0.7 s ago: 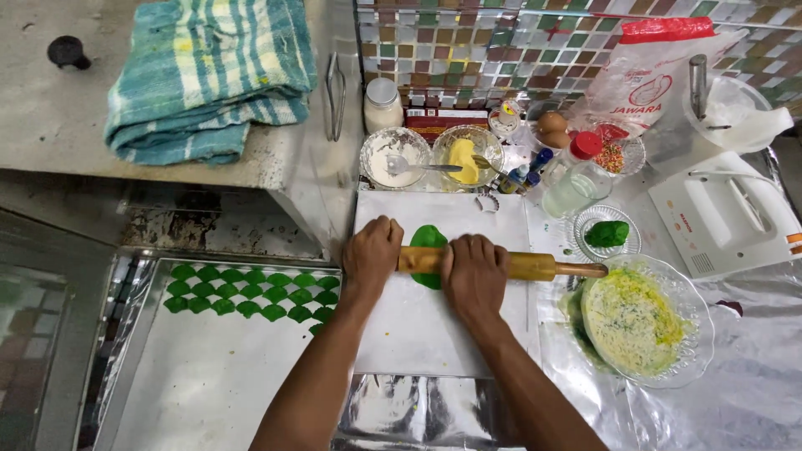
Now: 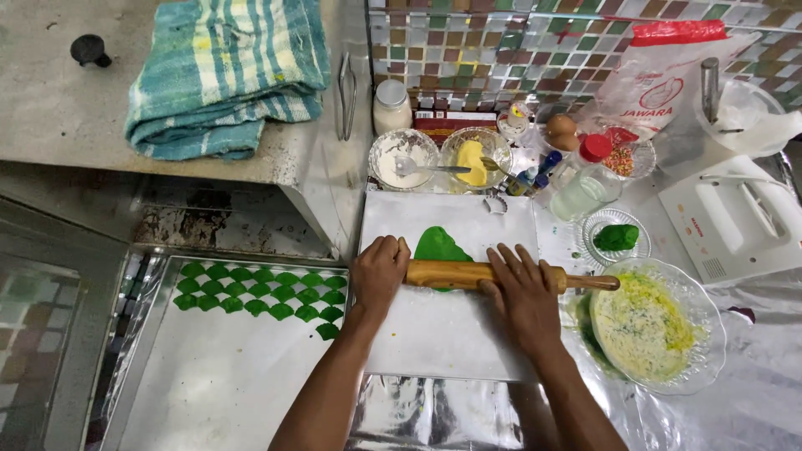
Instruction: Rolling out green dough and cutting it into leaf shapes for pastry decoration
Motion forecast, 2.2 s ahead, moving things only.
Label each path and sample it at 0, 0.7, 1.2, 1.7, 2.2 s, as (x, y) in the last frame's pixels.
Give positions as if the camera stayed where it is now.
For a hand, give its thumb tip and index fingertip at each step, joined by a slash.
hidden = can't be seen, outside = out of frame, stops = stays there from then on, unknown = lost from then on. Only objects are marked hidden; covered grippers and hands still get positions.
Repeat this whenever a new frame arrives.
wooden rolling pin: (486, 276) (481, 242) (481, 235) (480, 232) (479, 228)
left hand: (398, 238)/(392, 263) (396, 199)/(395, 172) (397, 191)/(396, 163) (393, 188)/(393, 159) (390, 182)/(392, 154)
right hand: (485, 284)/(490, 250) (478, 214)/(485, 201) (494, 200)/(501, 196) (493, 197)/(500, 199) (492, 193)/(495, 198)

